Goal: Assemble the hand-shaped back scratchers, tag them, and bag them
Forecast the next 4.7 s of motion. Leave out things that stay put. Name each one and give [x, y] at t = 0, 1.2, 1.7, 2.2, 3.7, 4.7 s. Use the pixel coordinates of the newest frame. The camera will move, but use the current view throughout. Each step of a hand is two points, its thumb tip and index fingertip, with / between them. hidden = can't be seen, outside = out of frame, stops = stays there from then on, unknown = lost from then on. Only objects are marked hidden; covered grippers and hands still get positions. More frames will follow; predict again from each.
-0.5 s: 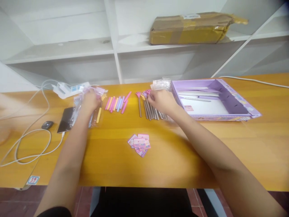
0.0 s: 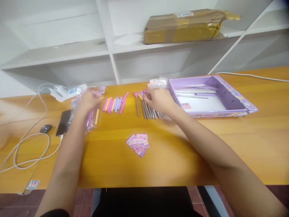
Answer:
pink hand-shaped back scratcher: hidden [119, 112] [108, 108] [132, 113] [136, 111] [155, 106]
pink handle sleeve: [89, 119] hidden hidden [119, 134] [109, 124] hidden
pink printed tag card: [100, 90] [136, 103] [139, 133] [140, 138] stops
clear plastic bag: [92, 113] [123, 110] [115, 101] [140, 101] [168, 94] [160, 86]
left hand: [100, 98]/[96, 94] [132, 113]/[135, 101] [121, 110]/[115, 107] [137, 125]/[131, 120] [129, 123]/[128, 125] [130, 110]/[129, 113]
right hand: [145, 95]/[149, 100] [143, 100]/[144, 104] [139, 128]/[143, 128] [144, 86]/[147, 101] [158, 90]/[166, 89] [128, 109]/[147, 115]

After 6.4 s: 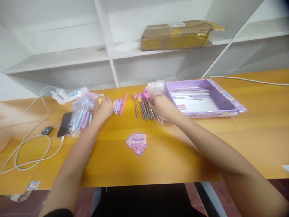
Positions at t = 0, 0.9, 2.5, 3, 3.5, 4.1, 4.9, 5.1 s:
yellow hand-shaped back scratcher: [100, 101] [100, 100] [131, 108] [131, 109] [129, 105] [135, 106] [128, 106] [128, 103]
yellow handle sleeve: hidden [97, 121] [101, 136] [102, 136] [103, 131] [119, 126] [114, 126] [115, 127]
pink printed tag card: hidden hidden [137, 95] [139, 96] [141, 134] stops
clear plastic bag: hidden [97, 118] [118, 116] [118, 117] [116, 113] [150, 86] [162, 55] [162, 95]
left hand: [111, 105]/[111, 102] [103, 108]/[98, 103] [125, 117]/[132, 96] [124, 119]/[133, 99] [125, 114]/[127, 108] [128, 121]/[129, 119] [127, 116]/[130, 119] [128, 112]/[131, 115]
right hand: [151, 102]/[151, 104] [144, 95]/[147, 100] [139, 94]/[134, 93] [143, 89]/[142, 93] [138, 130]/[140, 124] [163, 65]/[157, 78] [165, 75]/[167, 78] [167, 91]/[170, 91]

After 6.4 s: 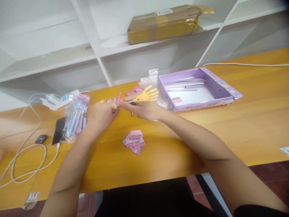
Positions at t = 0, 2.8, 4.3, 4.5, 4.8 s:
yellow hand-shaped back scratcher: [144, 96] [190, 41] [131, 108] stops
yellow handle sleeve: hidden [77, 101] [98, 107] [97, 108] [95, 110]
clear plastic bag: [154, 84] [154, 84] [156, 99] [156, 98] [152, 92]
right hand: [114, 104]/[123, 115] [157, 77]/[168, 84] [145, 92]/[146, 86] [147, 88]/[148, 83] [135, 108]/[143, 109]

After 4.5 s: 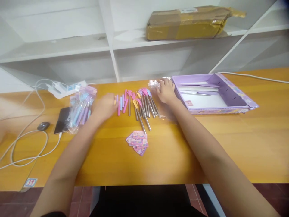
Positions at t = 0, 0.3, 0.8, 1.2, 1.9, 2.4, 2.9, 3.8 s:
yellow hand-shaped back scratcher: [136, 105] [136, 106] [135, 105] [138, 104] [133, 100] stops
clear plastic bag: [165, 99] [167, 92] [167, 92] [167, 92] [167, 92] hidden hidden hidden
blue hand-shaped back scratcher: hidden hidden hidden hidden hidden hidden [125, 116] [122, 103]
blue handle sleeve: hidden hidden hidden hidden hidden hidden [98, 152] [105, 142]
pink printed tag card: hidden hidden hidden hidden hidden hidden [138, 97] [134, 135]
clear plastic bag: hidden hidden hidden hidden hidden hidden [113, 133] [112, 126]
right hand: [156, 87]/[158, 83] [143, 106]/[150, 109] [144, 118]/[144, 119] [147, 116]/[152, 118] [142, 99]/[145, 101] [145, 91]/[147, 94] [143, 89]/[139, 78] [127, 105]/[130, 104]

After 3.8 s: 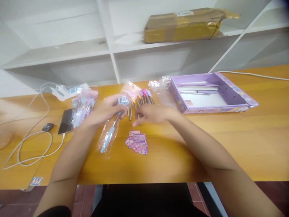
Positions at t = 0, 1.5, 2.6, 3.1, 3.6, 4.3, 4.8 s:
blue hand-shaped back scratcher: [122, 104] [140, 95] [158, 95] [276, 40] [149, 85] [144, 93] hidden
blue handle sleeve: [107, 141] [119, 125] [124, 99] [94, 87] [98, 94] [105, 104] [105, 104]
clear plastic bag: [113, 125] [164, 95] [165, 88] stops
left hand: [128, 108]/[128, 106] [136, 108]/[137, 109] [122, 102]/[115, 106] [94, 90]/[93, 96] [108, 103]/[104, 101] [92, 101]/[86, 96] [125, 115]/[129, 97]
right hand: [127, 106]/[130, 105] [172, 88]/[175, 82] [126, 94]/[140, 108] [213, 44]/[230, 50] [151, 92]/[152, 95] [147, 92]/[149, 95] [129, 103]/[135, 90]

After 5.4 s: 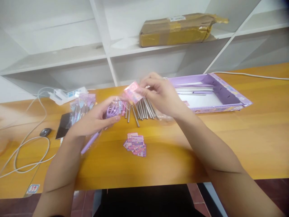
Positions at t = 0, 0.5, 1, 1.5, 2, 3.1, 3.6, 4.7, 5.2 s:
purple hand-shaped back scratcher: [113, 110] [114, 105] [131, 112] [133, 108] [130, 93] [146, 106] [144, 106] [150, 108] [177, 86]
purple handle sleeve: [90, 143] [96, 139] [121, 130] [113, 129] [112, 123] [121, 106] [118, 105] [119, 106] [92, 97]
pink printed tag card: [134, 92] [135, 136] stops
clear plastic bag: [108, 118] [109, 115] [150, 82] [179, 49] [163, 100] [166, 96] stops
left hand: [121, 118]/[125, 101] [123, 110]/[122, 104] [129, 127]/[128, 130] [129, 120]/[132, 123] [127, 106]/[124, 106] [117, 106]/[114, 110] [115, 105]/[112, 108] [117, 108]/[114, 111] [102, 99]/[99, 104]
right hand: [138, 89]/[142, 94] [125, 118]/[132, 116] [156, 64]/[156, 75] [176, 52]/[175, 58] [154, 89]/[154, 89] [119, 103]/[129, 116] [121, 103]/[132, 115] [119, 105]/[129, 116] [146, 88]/[168, 96]

